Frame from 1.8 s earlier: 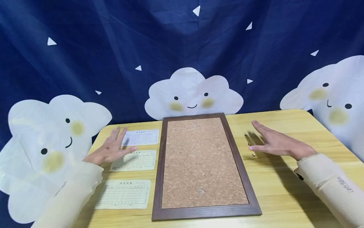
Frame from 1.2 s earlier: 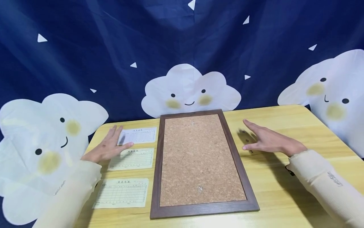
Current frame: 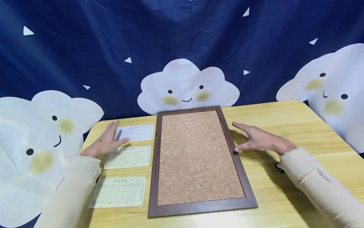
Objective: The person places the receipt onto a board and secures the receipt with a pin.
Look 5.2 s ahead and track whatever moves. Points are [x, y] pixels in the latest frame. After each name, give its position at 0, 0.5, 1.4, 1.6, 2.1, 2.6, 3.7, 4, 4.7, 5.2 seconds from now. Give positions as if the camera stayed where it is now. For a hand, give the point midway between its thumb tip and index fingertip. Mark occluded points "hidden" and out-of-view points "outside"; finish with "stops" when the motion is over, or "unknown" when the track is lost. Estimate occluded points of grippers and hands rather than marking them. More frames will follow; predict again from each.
white paper receipt: [134, 133] [134, 133] [134, 133] [134, 132] [133, 131] [130, 132] [128, 123] [130, 121] [133, 120] [138, 119]
left hand: [122, 129] [123, 130] [120, 134] [120, 134] [119, 135] [115, 134] [112, 125] [113, 123] [116, 122] [121, 120]

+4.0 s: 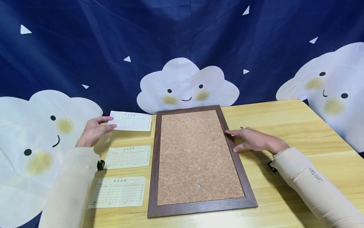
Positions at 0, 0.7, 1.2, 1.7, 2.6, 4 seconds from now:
white paper receipt: [130, 121] [133, 120] [137, 119] [140, 118] [145, 117] [155, 114]
left hand: [112, 123] [115, 122] [120, 120] [123, 120] [127, 119] [137, 116]
right hand: [229, 141] [229, 142] [227, 138] [214, 131] [198, 119] [185, 118]

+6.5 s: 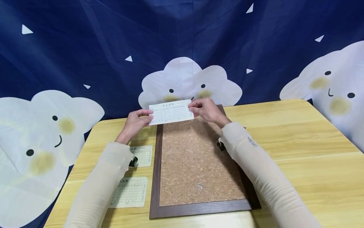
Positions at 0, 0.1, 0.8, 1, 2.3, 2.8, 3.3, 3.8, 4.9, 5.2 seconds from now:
white paper receipt: [171, 112] [172, 112] [176, 112] [177, 112] [187, 112] [188, 112] [189, 114] [190, 115] [191, 118] [191, 119]
left hand: [151, 115] [152, 115] [156, 114] [157, 114] [165, 113] [167, 115] [168, 116] [169, 117] [171, 119] [171, 120]
right hand: [188, 109] [189, 109] [194, 109] [195, 109] [205, 108] [206, 110] [207, 111] [208, 113] [207, 116] [207, 117]

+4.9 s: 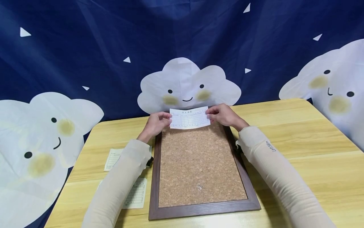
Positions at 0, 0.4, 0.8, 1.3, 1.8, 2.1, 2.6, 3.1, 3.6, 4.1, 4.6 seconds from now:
white paper receipt: [189, 118] [190, 120] [189, 122] [189, 123] [189, 125] stops
left hand: [170, 119] [170, 120] [171, 122] [171, 124] [171, 126] [171, 126] [171, 127] stops
right hand: [206, 116] [206, 118] [206, 119] [206, 122] [205, 122] [205, 122] [206, 123] [206, 123] stops

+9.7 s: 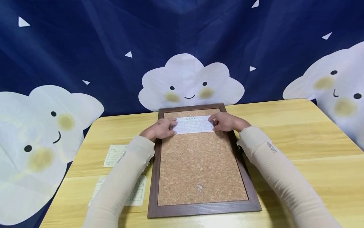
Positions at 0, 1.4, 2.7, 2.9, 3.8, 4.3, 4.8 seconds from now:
right hand: [210, 125] [222, 121] [237, 120] [241, 119] [245, 127] stops

